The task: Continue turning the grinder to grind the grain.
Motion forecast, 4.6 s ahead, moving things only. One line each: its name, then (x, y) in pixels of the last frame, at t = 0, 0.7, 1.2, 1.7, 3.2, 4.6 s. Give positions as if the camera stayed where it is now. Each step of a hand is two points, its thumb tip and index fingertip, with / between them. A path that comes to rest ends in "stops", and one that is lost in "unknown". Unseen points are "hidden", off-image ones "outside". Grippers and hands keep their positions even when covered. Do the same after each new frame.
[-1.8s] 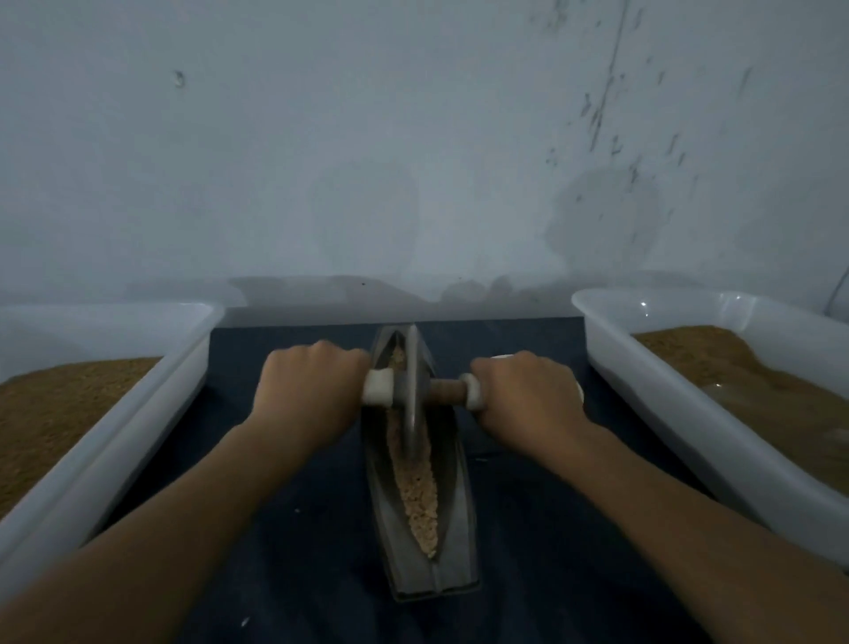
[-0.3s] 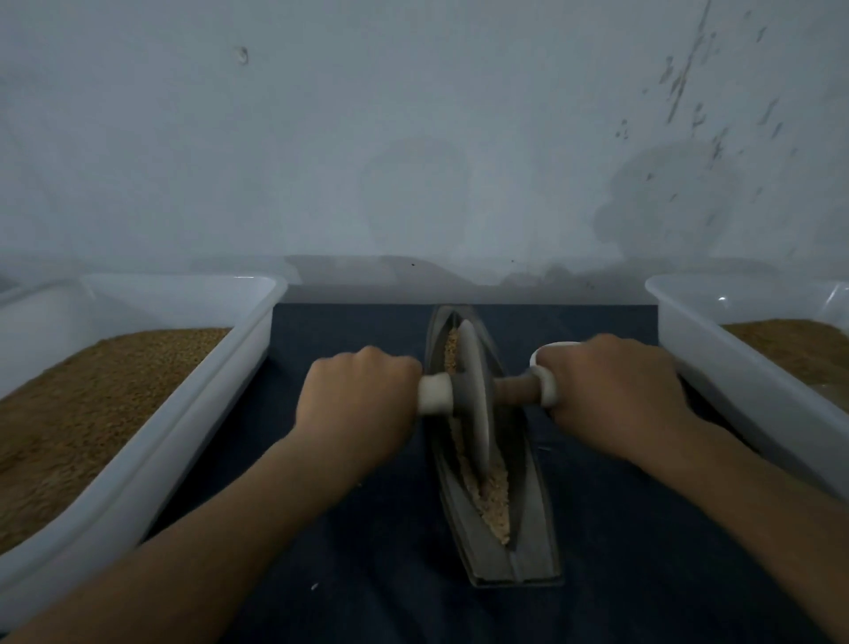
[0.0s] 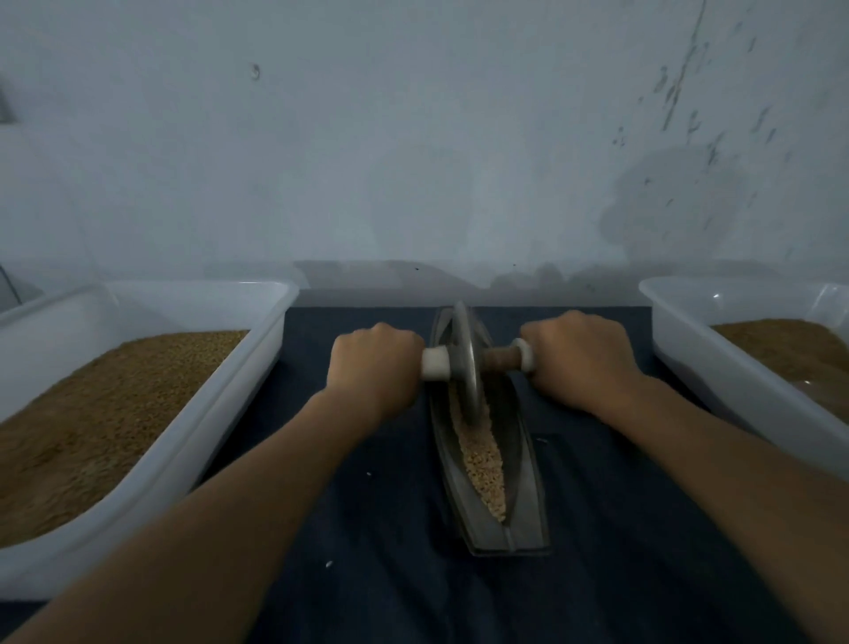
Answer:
metal grinding wheel with white handles: (466, 361) (475, 385) (478, 350) (474, 350) (482, 384) (483, 412)
left hand: (407, 374)/(405, 366) (408, 391)/(404, 383) (418, 344)/(418, 337) (415, 343)/(414, 337) (406, 392)/(407, 377) (395, 424)/(400, 403)
right hand: (540, 367)/(545, 365) (546, 383)/(561, 381) (531, 358)/(545, 366) (529, 352)/(539, 358) (550, 389)/(569, 394) (561, 418)/(576, 404)

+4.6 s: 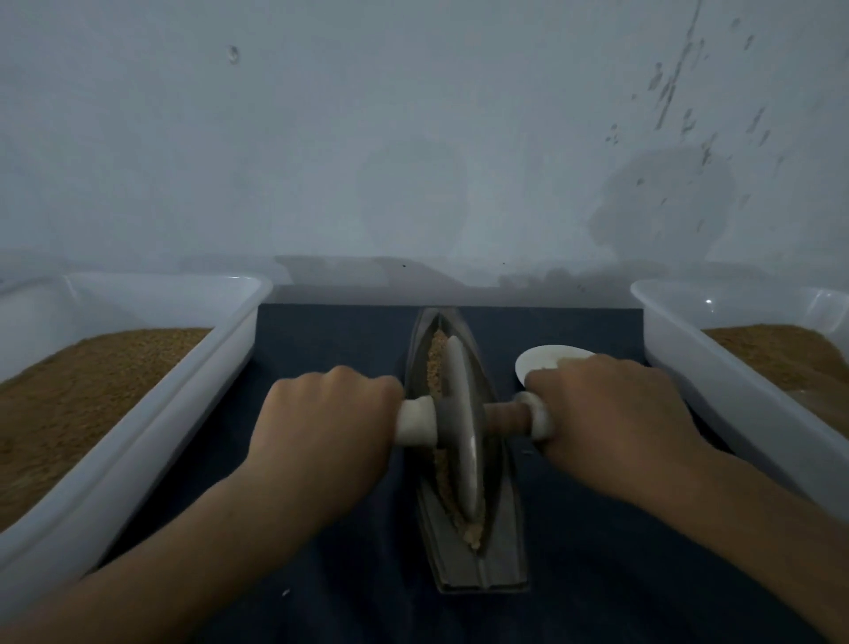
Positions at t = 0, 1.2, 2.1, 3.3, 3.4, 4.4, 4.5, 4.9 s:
metal grinding wheel with white handles: (463, 421) (467, 424) (446, 342) (456, 355) (458, 356) (460, 413) (453, 368) (470, 425)
left hand: (369, 433)/(372, 411) (368, 437)/(375, 406) (392, 341)/(394, 335) (393, 354)/(394, 344) (394, 356)/(395, 345) (375, 417)/(377, 404) (388, 370)/(387, 365) (366, 440)/(374, 409)
right hand: (547, 428)/(563, 414) (544, 433)/(562, 426) (501, 345)/(511, 346) (511, 360)/(515, 359) (516, 364)/(523, 366) (539, 414)/(552, 404) (517, 373)/(524, 372) (556, 439)/(574, 433)

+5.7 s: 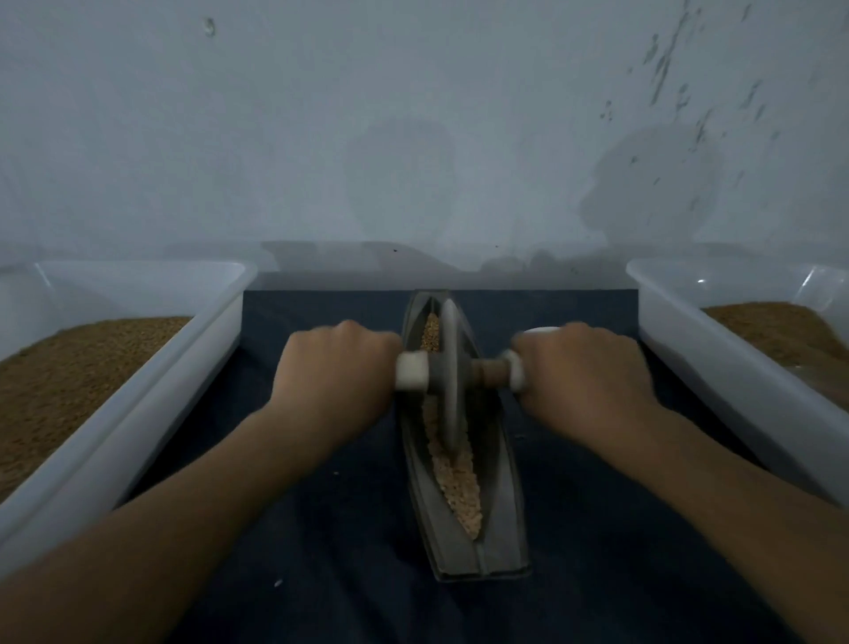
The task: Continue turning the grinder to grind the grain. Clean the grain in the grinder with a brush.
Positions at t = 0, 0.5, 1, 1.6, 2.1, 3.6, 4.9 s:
metal grinding wheel with white handles: (452, 372) (465, 404) (464, 400) (460, 387) (449, 339) (434, 341) (340, 286)
orange-handled brush: (572, 347) (572, 347) (572, 347) hidden hidden (591, 369) (446, 360)
left hand: (378, 376)/(374, 367) (363, 415)/(370, 393) (366, 410)/(370, 392) (376, 392)/(377, 377) (384, 341)/(386, 336) (370, 355)/(370, 360) (344, 348)/(336, 352)
right hand: (527, 380)/(543, 377) (548, 420)/(574, 407) (547, 412)/(566, 406) (532, 389)/(554, 392) (514, 353)/(522, 354) (600, 397)/(591, 370) (446, 354)/(455, 377)

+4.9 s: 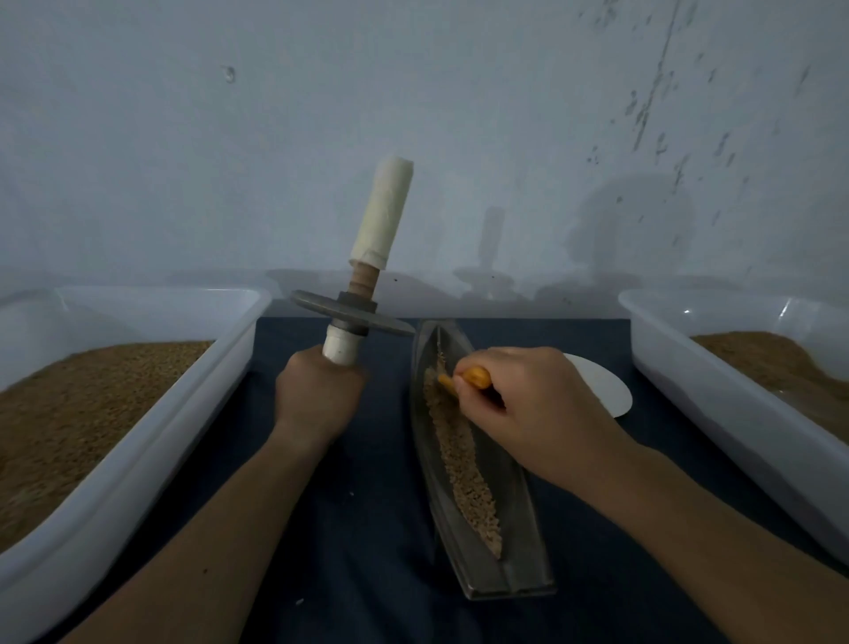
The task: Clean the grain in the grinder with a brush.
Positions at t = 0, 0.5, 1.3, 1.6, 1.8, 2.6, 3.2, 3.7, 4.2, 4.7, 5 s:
metal grinding wheel with white handles: (353, 313) (364, 315) (363, 314) (366, 314) (365, 315) (367, 315) (369, 316) (371, 316) (375, 318) (377, 320) (383, 324)
orange-handled brush: (459, 382) (458, 376) (491, 375) (528, 454) (502, 457) (485, 419) (495, 382) (487, 363) (494, 362) (607, 336) (602, 394)
left hand: (356, 372)/(348, 376) (360, 374)/(354, 378) (362, 375)/(352, 379) (365, 375)/(353, 381) (364, 376)/(353, 382) (366, 377)/(354, 381) (367, 376)/(355, 382) (369, 377)/(358, 381) (371, 377)/(359, 382) stops
right hand: (460, 376)/(468, 398) (462, 358)/(478, 389) (507, 314)/(520, 355) (520, 373)/(566, 428) (494, 399)/(527, 445) (496, 379)/(515, 417) (508, 327)/(527, 366) (505, 312)/(519, 346) (526, 310)/(526, 343) (645, 326)/(625, 320) (611, 434)/(587, 383)

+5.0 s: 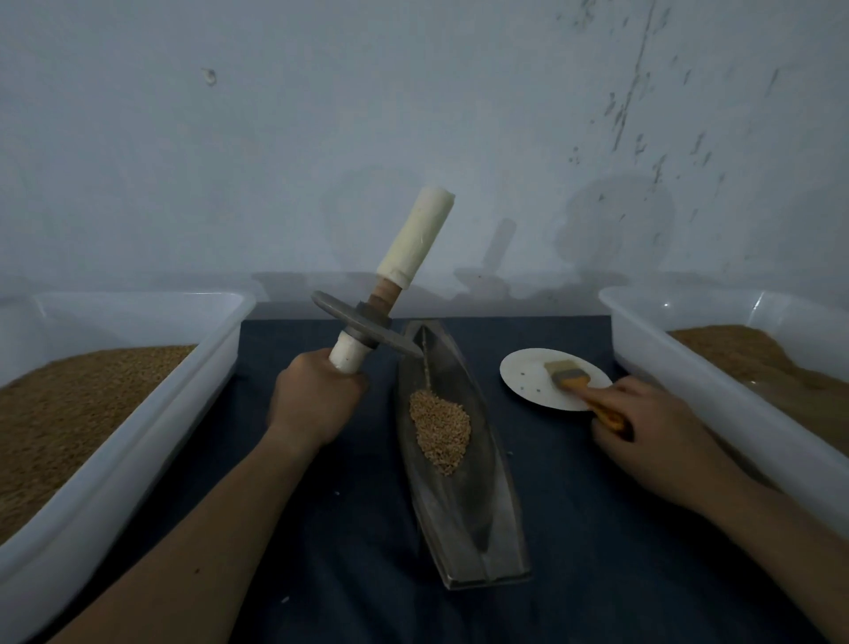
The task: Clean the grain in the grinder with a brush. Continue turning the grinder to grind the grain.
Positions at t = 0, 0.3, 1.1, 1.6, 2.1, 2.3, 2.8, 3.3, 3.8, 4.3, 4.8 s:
metal grinding wheel with white handles: (367, 325) (407, 345) (438, 366) (452, 406) (448, 380) (454, 402) (450, 400) (442, 383) (438, 361) (450, 375) (460, 413)
orange-handled brush: (582, 389) (577, 371) stops
left hand: (361, 380)/(351, 382) (363, 373)/(353, 378) (373, 372)/(375, 366) (373, 417)/(368, 405) (373, 383)/(373, 375) (370, 407)/(372, 398) (379, 409)/(370, 402) (374, 386)/(371, 378) (375, 368)/(371, 362) (377, 376)/(375, 369) (371, 412)/(371, 398)
right hand: (592, 428)/(568, 379) (621, 428)/(582, 354) (486, 363)/(491, 348) (521, 412)/(528, 397) (500, 389)/(510, 380) (502, 413)/(511, 400) (505, 416)/(511, 401) (490, 392)/(505, 379) (483, 365)/(494, 360) (495, 386)/(509, 385) (513, 415)/(528, 409)

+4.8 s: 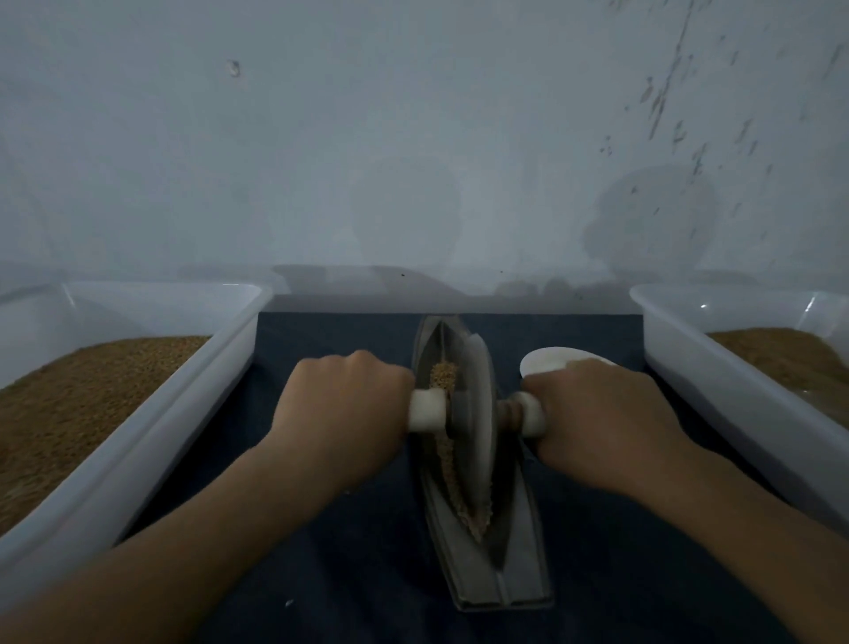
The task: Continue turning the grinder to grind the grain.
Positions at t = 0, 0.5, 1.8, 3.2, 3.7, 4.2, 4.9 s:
metal grinding wheel with white handles: (478, 414) (487, 428) (476, 422) (461, 355) (454, 370) (471, 410) (460, 365)
left hand: (385, 409)/(385, 395) (381, 437)/(382, 421) (379, 427)/(382, 406) (400, 350)/(399, 343) (392, 371)/(389, 365) (381, 418)/(381, 396) (392, 362)/(391, 356)
right hand: (533, 418)/(550, 413) (547, 443)/(572, 442) (538, 429)/(558, 418) (509, 369)/(515, 368) (509, 378)/(520, 373) (533, 409)/(542, 404) (509, 371)/(520, 368)

